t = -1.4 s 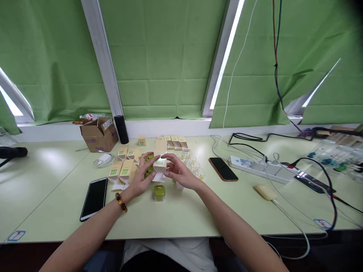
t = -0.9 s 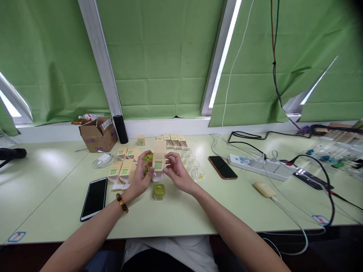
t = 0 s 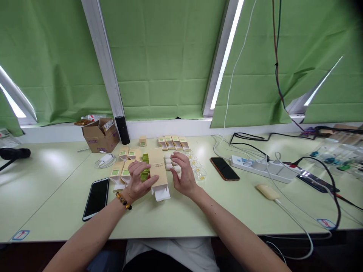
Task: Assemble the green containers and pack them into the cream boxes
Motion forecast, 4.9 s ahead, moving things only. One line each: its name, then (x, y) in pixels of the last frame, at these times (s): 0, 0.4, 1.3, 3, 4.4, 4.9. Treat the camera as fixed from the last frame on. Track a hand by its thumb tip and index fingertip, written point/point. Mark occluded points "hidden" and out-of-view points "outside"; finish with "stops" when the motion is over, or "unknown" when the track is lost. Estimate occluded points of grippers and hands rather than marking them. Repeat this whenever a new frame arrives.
cream cardboard box: (158, 174) (158, 163) (161, 161) (160, 162) (161, 161) (158, 163)
left hand: (150, 174)/(158, 177) (157, 174)/(148, 157) unknown
right hand: (173, 169)/(172, 160) (173, 169)/(173, 159) (166, 173)/(162, 161) (166, 170)/(163, 158) (166, 169)/(162, 161) (162, 175)/(168, 159)

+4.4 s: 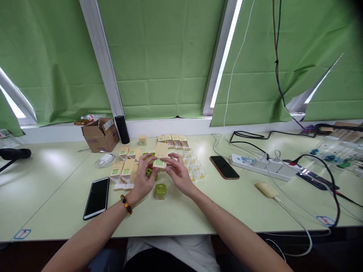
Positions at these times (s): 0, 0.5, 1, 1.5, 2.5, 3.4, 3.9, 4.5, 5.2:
cream cardboard box: (161, 160) (158, 162) (150, 155) (152, 159) (165, 182) stops
assembled green-lidded container: (161, 191) (161, 191) (160, 191) (165, 181) (174, 163) (166, 166) (162, 175) (163, 178) (164, 178)
left hand: (157, 168)/(157, 159) (162, 172)/(151, 156) (147, 159)/(144, 152) (148, 160)/(145, 149) (155, 175)/(157, 172) (155, 176)/(161, 166) (153, 178)/(161, 163) (153, 178)/(162, 163) (159, 174)/(160, 167)
right hand: (166, 167)/(161, 160) (162, 174)/(168, 157) (159, 196)/(159, 181) (165, 186)/(163, 177) (175, 165)/(173, 159) (167, 169)/(166, 161) (165, 180)/(163, 174) (164, 176)/(163, 179) (166, 173)/(167, 164)

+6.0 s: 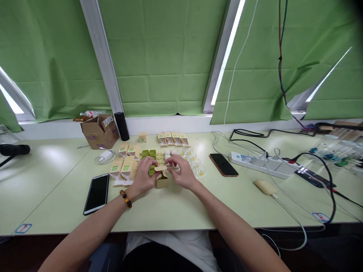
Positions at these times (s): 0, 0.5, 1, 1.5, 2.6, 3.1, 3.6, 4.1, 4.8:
cream cardboard box: (162, 180) (162, 180) (162, 181) (162, 180) (162, 178) (177, 158) (177, 161) (172, 146) (144, 143)
left hand: (157, 171)/(157, 168) (157, 171)/(157, 169) (158, 174)/(157, 173) (156, 177)/(155, 179) (153, 171)/(150, 177) (152, 164)/(153, 167) (162, 162)/(162, 146) (168, 146)/(170, 137) (143, 144)/(145, 139)
right hand: (171, 169)/(167, 166) (165, 173)/(164, 164) (167, 173)/(167, 172) (169, 177)/(168, 178) (166, 184)/(162, 169) (181, 156)/(174, 149) (177, 154)/(170, 153) (180, 151)/(177, 151) (177, 155)/(177, 152)

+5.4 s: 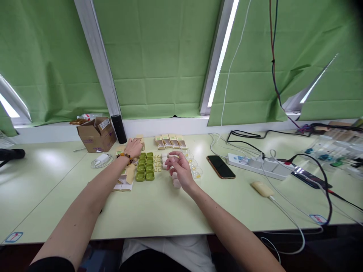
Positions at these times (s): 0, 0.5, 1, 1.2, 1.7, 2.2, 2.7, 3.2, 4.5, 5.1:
green container lid: (150, 176) (150, 176) (150, 176) (150, 176) (150, 176) (150, 177) (155, 168) (157, 171) (147, 163) (144, 159)
left hand: (138, 150)/(139, 151) (139, 149)/(140, 149) (140, 149)/(139, 150) (140, 142)/(140, 144) (148, 165)/(151, 167) (152, 180)/(150, 179) (153, 173)/(157, 173) (158, 179)/(153, 167) (147, 171)/(149, 158) (145, 161)/(142, 153)
right hand: (171, 157)/(171, 155) (171, 157)/(171, 155) (171, 157)/(172, 156) (175, 155)/(175, 155) (180, 154)/(178, 156) (171, 162)/(169, 164) (160, 175)/(158, 162) (159, 177)/(158, 165) (161, 169)/(160, 171) (159, 163)/(163, 164)

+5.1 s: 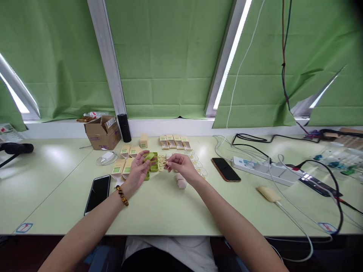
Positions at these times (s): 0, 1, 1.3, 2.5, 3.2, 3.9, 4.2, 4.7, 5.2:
green container lid: (150, 158) (157, 161) (158, 163) (162, 168) (160, 164) (163, 165) (163, 167) (165, 164) (162, 167)
left hand: (151, 161)/(148, 152) (155, 163)/(155, 155) (157, 167)/(158, 155) (163, 176)/(162, 163) (161, 171)/(159, 158) (155, 167)/(158, 166) (155, 168)/(158, 169) (155, 170)/(156, 159) (160, 171)/(161, 160)
right hand: (165, 163)/(168, 164) (172, 160)/(172, 159) (166, 166)/(167, 167) (168, 167)/(165, 169) (167, 170)/(165, 163) (162, 172)/(163, 160) (163, 173)/(162, 162) (166, 169)/(165, 158) (166, 172)/(162, 166)

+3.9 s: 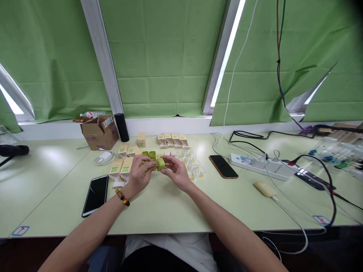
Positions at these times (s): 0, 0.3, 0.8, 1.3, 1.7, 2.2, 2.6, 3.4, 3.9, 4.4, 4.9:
green container lid: (161, 163) (160, 165) (162, 162) (160, 166) (160, 165) (159, 166) (159, 165) (160, 164) (163, 160) (161, 167) (153, 159)
left hand: (153, 166)/(156, 165) (153, 167)/(156, 168) (153, 169)/(154, 158) (158, 170)/(159, 159) (159, 171)/(158, 158) (158, 172)/(158, 160) (158, 171)/(159, 159) (158, 171)/(158, 159) (155, 168)/(158, 157) (162, 173)/(161, 158) (156, 166)/(153, 156)
right hand: (160, 170)/(161, 158) (161, 171)/(160, 160) (163, 168)/(162, 157) (164, 170)/(160, 164) (163, 171)/(159, 166) (164, 171)/(157, 166) (163, 171)/(158, 168) (163, 172)/(157, 167) (170, 156)/(165, 164) (166, 157)/(165, 172) (175, 159)/(175, 161)

